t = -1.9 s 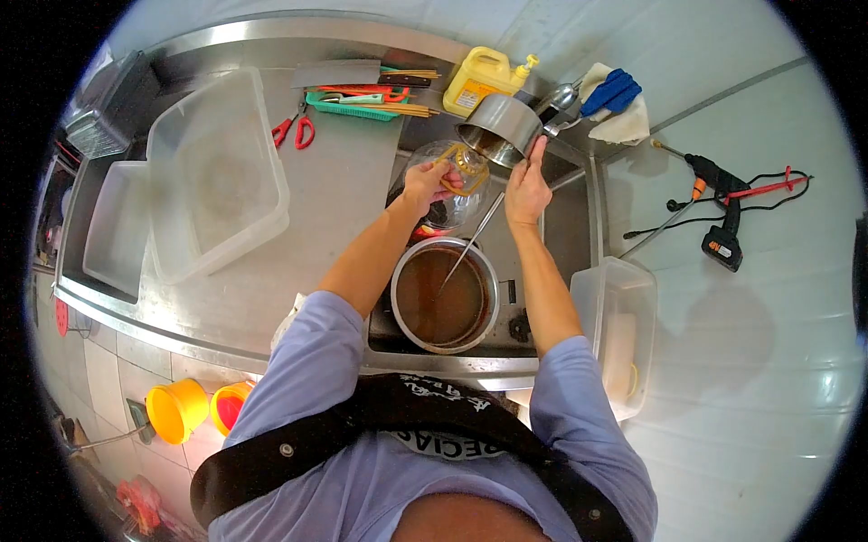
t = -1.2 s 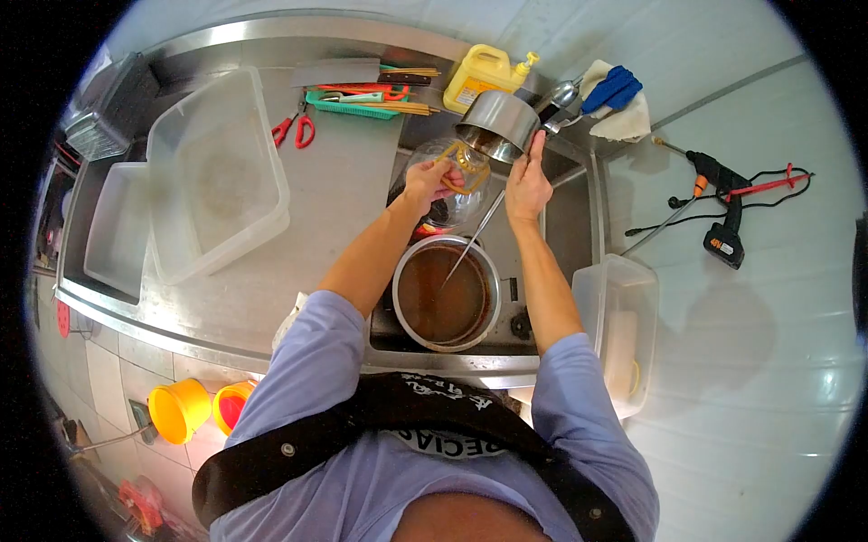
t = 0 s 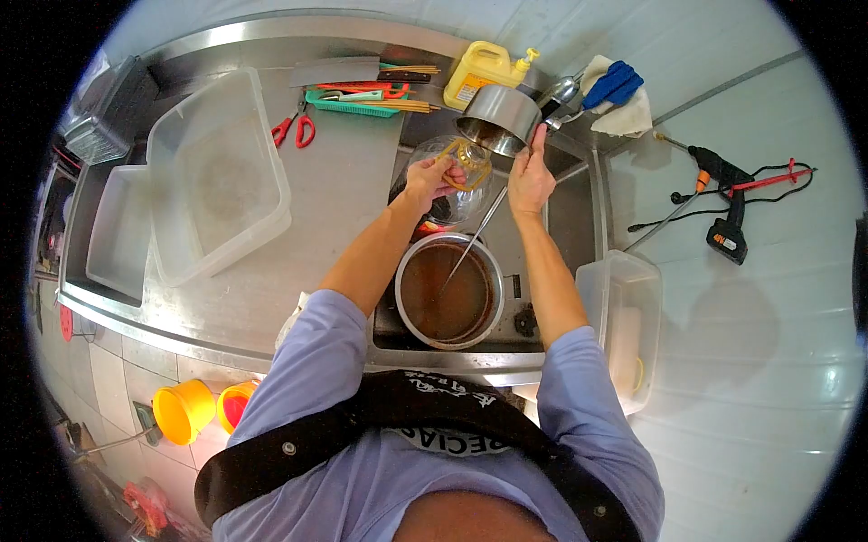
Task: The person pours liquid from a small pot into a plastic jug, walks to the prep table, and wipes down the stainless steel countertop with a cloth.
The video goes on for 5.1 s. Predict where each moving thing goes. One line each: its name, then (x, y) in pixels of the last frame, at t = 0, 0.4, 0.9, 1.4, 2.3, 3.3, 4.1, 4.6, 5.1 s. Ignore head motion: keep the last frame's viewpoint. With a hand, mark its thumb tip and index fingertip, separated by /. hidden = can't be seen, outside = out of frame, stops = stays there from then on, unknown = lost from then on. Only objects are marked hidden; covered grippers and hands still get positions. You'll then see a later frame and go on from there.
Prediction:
small steel saucepan: (498, 121) (500, 122) (503, 123) (514, 126) (510, 242) (514, 256) (514, 256) hidden hidden
clear plastic jug with yellow handle: (450, 182) (450, 180) (450, 182) (453, 184) (472, 176) (513, 116) outside outside outside
left hand: (451, 159)/(456, 164) (451, 158)/(455, 165) (451, 159)/(455, 164) (452, 159)/(456, 165) (451, 157)/(456, 163) outside/(500, 1) unknown
right hand: (526, 150)/(546, 126) (526, 152)/(546, 129) (528, 152)/(549, 130) (527, 152)/(521, 153) (514, 251)/(512, 251) (559, 274)/(558, 262) (427, 290)/(417, 279) (299, 369)/(294, 359) (198, 474)/(200, 465)

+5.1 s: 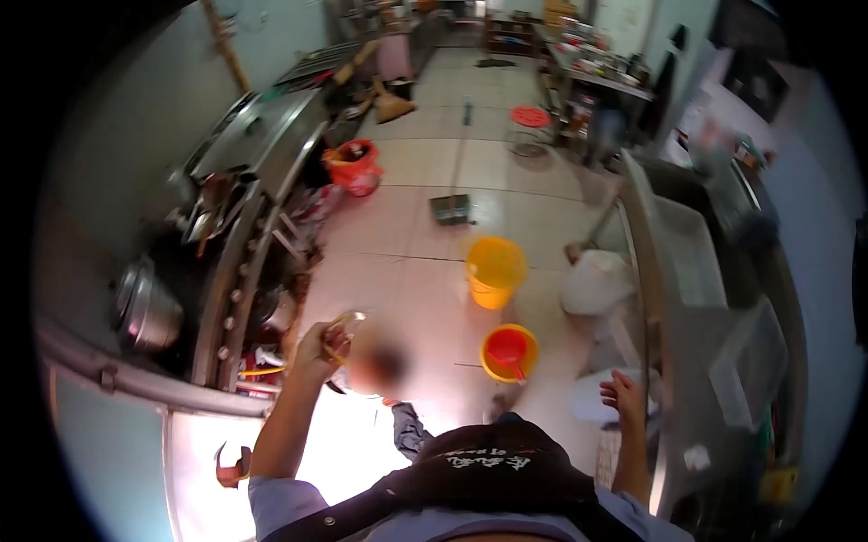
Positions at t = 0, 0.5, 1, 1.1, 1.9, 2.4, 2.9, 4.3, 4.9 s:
clear plastic jug with yellow handle: (369, 355) (325, 234) (327, 163) (333, 149) (391, 66) (419, 55) (446, 42) (520, 34) (527, 31)
yellow jug cap: hidden hidden hidden hidden (573, 64) (573, 64) (573, 64) hidden (534, 32)
left hand: (330, 325)/(332, 329) (289, 220)/(286, 226) (306, 149)/(305, 151) (314, 138)/(312, 139) (378, 56)/(380, 57) (415, 49)/(417, 50) (445, 34)/(446, 36) (518, 32)/(519, 33) (529, 29)/(529, 29)
right hand: (616, 376)/(611, 373) (503, 202)/(501, 205) (466, 132)/(470, 137) (466, 120)/(473, 124) (455, 81)/(464, 82) (456, 72)/(466, 74) (480, 62)/(487, 64) (571, 62)/(575, 63) (532, 32)/(536, 31)

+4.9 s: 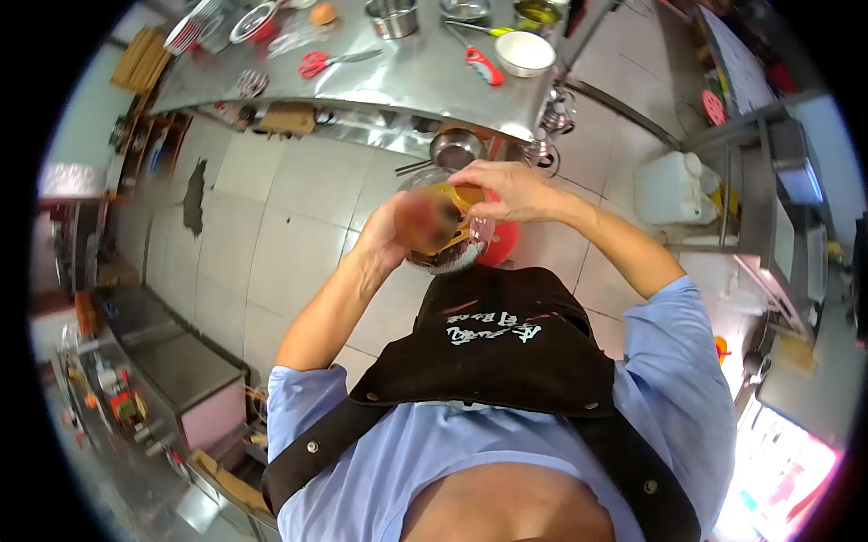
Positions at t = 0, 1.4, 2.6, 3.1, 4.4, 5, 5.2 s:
clear plastic jug with yellow handle: (445, 228) (703, 161) (702, 28) outside outside outside outside
yellow jug cap: (465, 195) (739, 146) hidden outside hidden outside outside
left hand: (421, 200)/(423, 203) (724, 128)/(726, 133) (699, 7)/(703, 13) outside outside outside outside
right hand: (478, 210)/(458, 181) (750, 158)/(746, 138) (712, 19)/(713, 15) outside outside outside outside

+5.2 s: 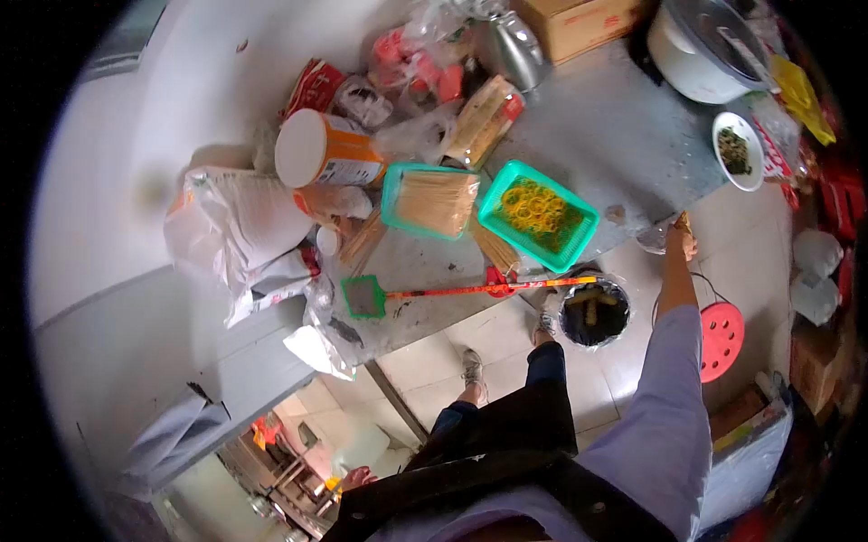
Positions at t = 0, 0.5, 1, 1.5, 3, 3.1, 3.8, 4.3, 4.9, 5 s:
yellow jug cap: (684, 221) (656, 230) (656, 230) hidden hidden hidden hidden hidden hidden hidden
left hand: (362, 467)/(366, 468) (384, 478)/(388, 476) (364, 508)/(367, 501) outside unknown
right hand: (673, 225)/(685, 230) (653, 252)/(659, 248) (597, 331)/(592, 332) (486, 421)/(490, 423) unknown

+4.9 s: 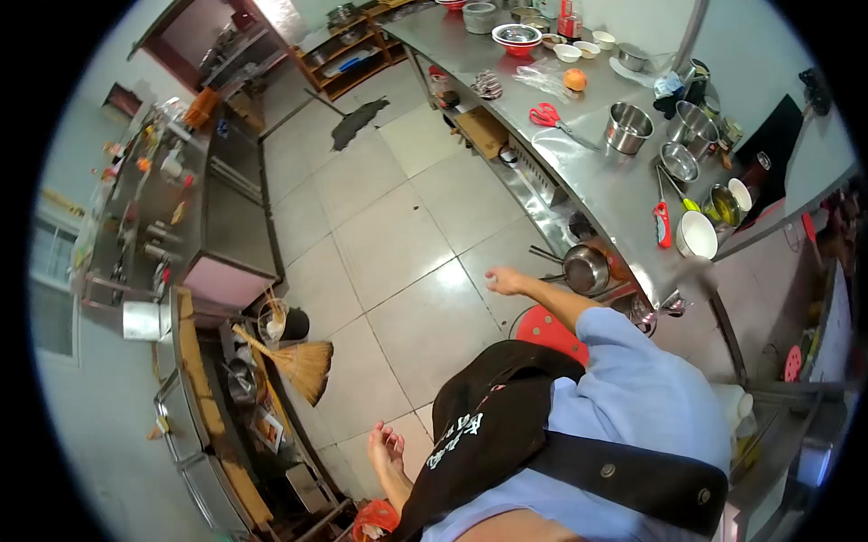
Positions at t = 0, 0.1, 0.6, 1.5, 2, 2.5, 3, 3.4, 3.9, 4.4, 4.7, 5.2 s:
striped wiping cloth: (486, 85) (486, 85) (485, 83) (621, 226) (618, 201) (601, 173) (584, 164) (613, 158) (635, 138) (608, 162) (631, 120) (603, 134)
red-handled scissors: (553, 121) (553, 121) (553, 121) (553, 121) (570, 123) (557, 109) (552, 89) stops
tall steel cup with spoon: (627, 129) (627, 129) (627, 129) (627, 129) (627, 129) (627, 129) (633, 127) (627, 98) (626, 73) (624, 65) (612, 55) (635, 77)
left hand: (376, 428)/(381, 423) (368, 389)/(374, 386) (324, 244)/(331, 246) (463, 117)/(465, 124) (559, 121)/(573, 111) (548, 108)/(554, 101) (619, 103)/(610, 108) (609, 79)/(609, 81) (614, 63)/(613, 64) (613, 57)/(611, 60) (598, 47)/(598, 49) (624, 67)/(623, 69)
right hand: (488, 287)/(487, 278) (477, 243)/(477, 233) (473, 84)/(475, 68) (633, 204)/(650, 203) (618, 186)/(634, 177) (599, 150)/(610, 144) (592, 136)/(608, 133) (626, 130)/(641, 132) (648, 105)/(657, 103) (612, 135)/(621, 126) (641, 91)/(650, 89) (606, 120)/(607, 110)

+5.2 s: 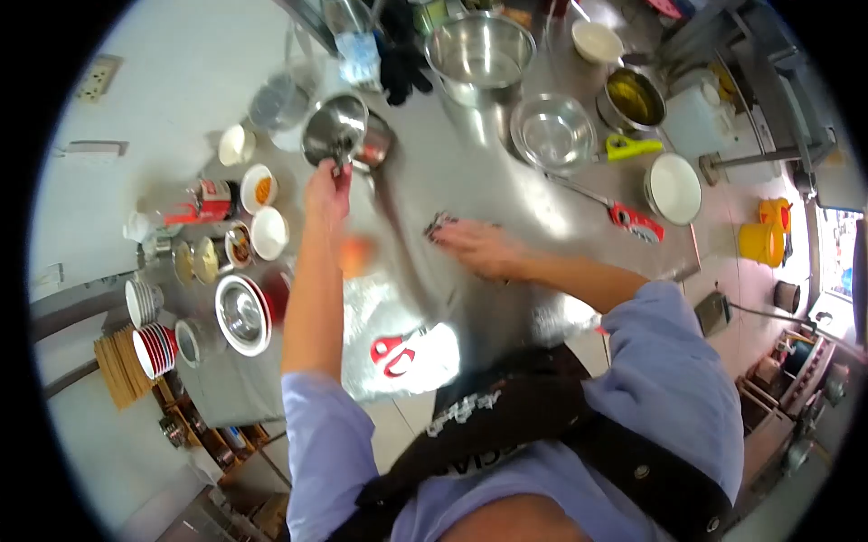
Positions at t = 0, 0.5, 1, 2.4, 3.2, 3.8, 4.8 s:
striped wiping cloth: (450, 232) (586, 276) (465, 324) (501, 323) (328, 203) (393, 314) (342, 269)
red-handled scissors: (401, 350) (401, 350) (399, 360) (320, 412) stops
crumpled clear plastic bags: (358, 312) (358, 312) (358, 312) (498, 193) (474, 202) stops
orange peach: (354, 255) (354, 255) (354, 255) (354, 255) (322, 290) (316, 198) (319, 209)
left hand: (330, 160)/(332, 160) (423, 291)/(406, 269) (401, 366)/(390, 357) (470, 246)/(457, 224) (328, 294)/(299, 289) (335, 213)/(318, 187) (351, 346)/(337, 331)
right hand: (467, 257)/(444, 243) (583, 295)/(581, 271) (472, 343)/(462, 325) (502, 308)/(483, 290) (317, 182)/(305, 163) (379, 307)/(355, 304) (338, 264)/(321, 253)

